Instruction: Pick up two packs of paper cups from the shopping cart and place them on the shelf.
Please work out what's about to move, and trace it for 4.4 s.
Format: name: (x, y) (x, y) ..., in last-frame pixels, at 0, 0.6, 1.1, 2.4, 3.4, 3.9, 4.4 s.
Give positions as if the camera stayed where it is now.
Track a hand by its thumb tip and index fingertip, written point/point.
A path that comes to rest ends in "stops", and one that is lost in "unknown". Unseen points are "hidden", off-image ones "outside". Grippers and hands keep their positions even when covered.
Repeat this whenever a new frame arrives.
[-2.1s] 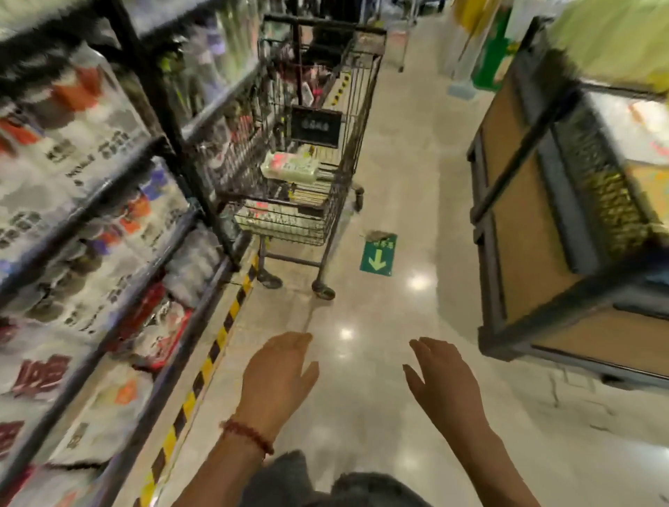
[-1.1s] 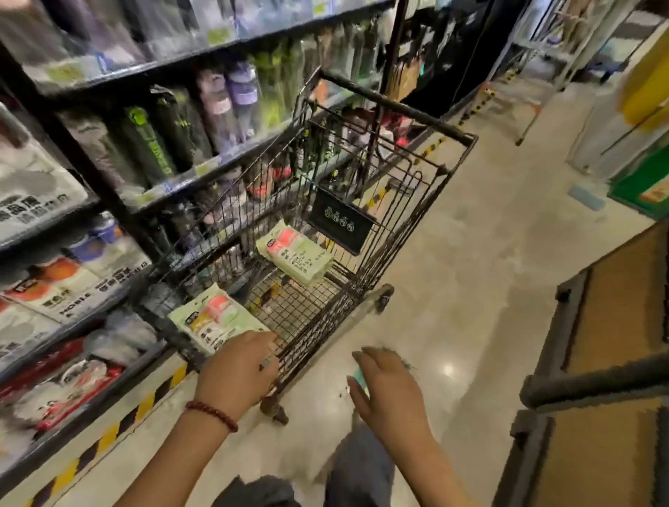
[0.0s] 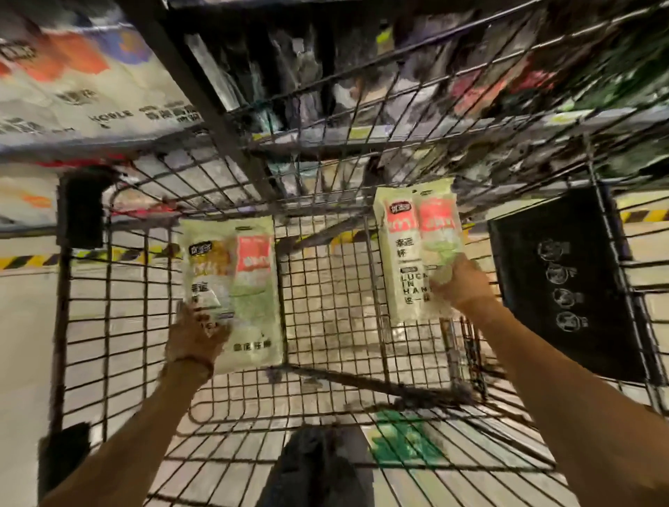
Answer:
green pack of paper cups (gold and pink cups): (232, 293) (252, 289) (233, 301) hidden hidden hidden hidden
green pack of paper cups (pink cups): (420, 251) (408, 261) (421, 285) hidden hidden hidden hidden
left hand: (225, 332)/(199, 310) (273, 318)/(252, 319) (236, 337)/(206, 311) unknown
right hand: (429, 282)/(452, 267) (403, 284)/(411, 277) (421, 320)/(432, 295) unknown

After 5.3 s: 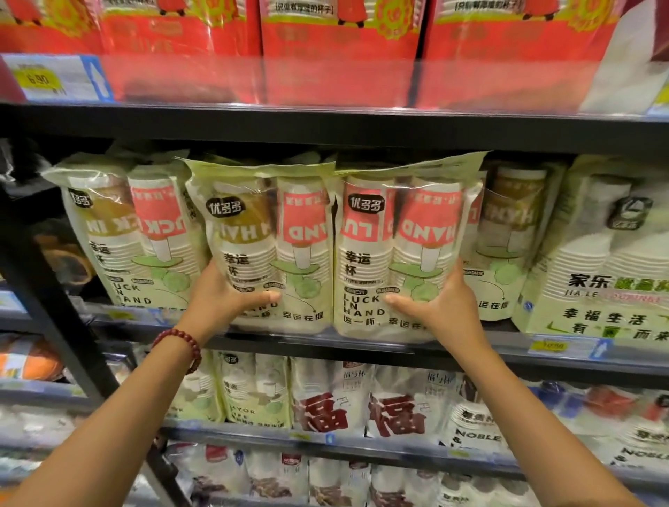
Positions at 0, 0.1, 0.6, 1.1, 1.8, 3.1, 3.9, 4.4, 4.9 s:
green pack of paper cups (gold and pink cups): (268, 246) (269, 245) (263, 246) (250, 245) (249, 246) (249, 246) (249, 246) (251, 247) (260, 243)
green pack of paper cups (pink cups): (402, 251) (403, 250) (399, 249) (383, 248) (381, 247) (391, 248) (386, 249) (380, 248) (380, 248)
left hand: (284, 297)/(260, 251) (285, 295)/(264, 254) (280, 272)/(219, 212) (263, 272)/(219, 220) (354, 251)/(323, 221) (255, 252)/(231, 231) (207, 262)/(187, 247) (146, 250)/(77, 223) (153, 247)/(110, 217)
right hand: (383, 297)/(429, 251) (384, 299)/(428, 251) (384, 277)/(426, 238) (369, 282)/(414, 243) (386, 273)/(420, 228) (387, 291)/(417, 247) (368, 293)/(414, 254) (259, 241)/(305, 196) (259, 255)/(295, 188)

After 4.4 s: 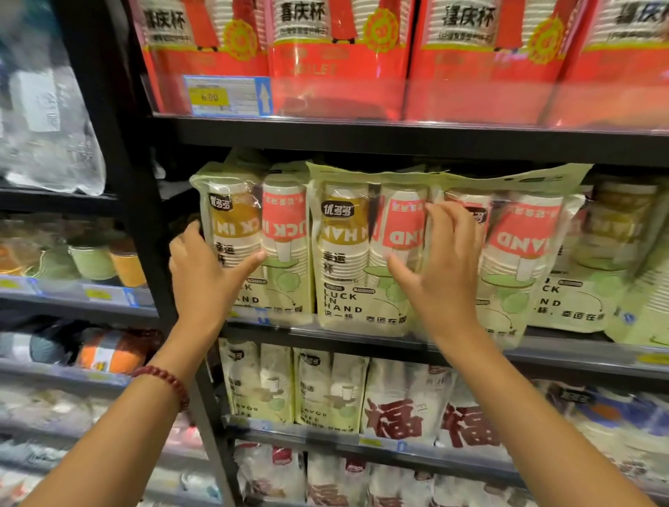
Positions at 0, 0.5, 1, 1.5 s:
left hand: (266, 252)/(203, 225) (267, 250)/(228, 221) (269, 269)/(220, 234) (269, 270)/(224, 235)
right hand: (386, 246)/(431, 205) (368, 259)/(418, 197) (461, 301)/(552, 263) (456, 299)/(522, 289)

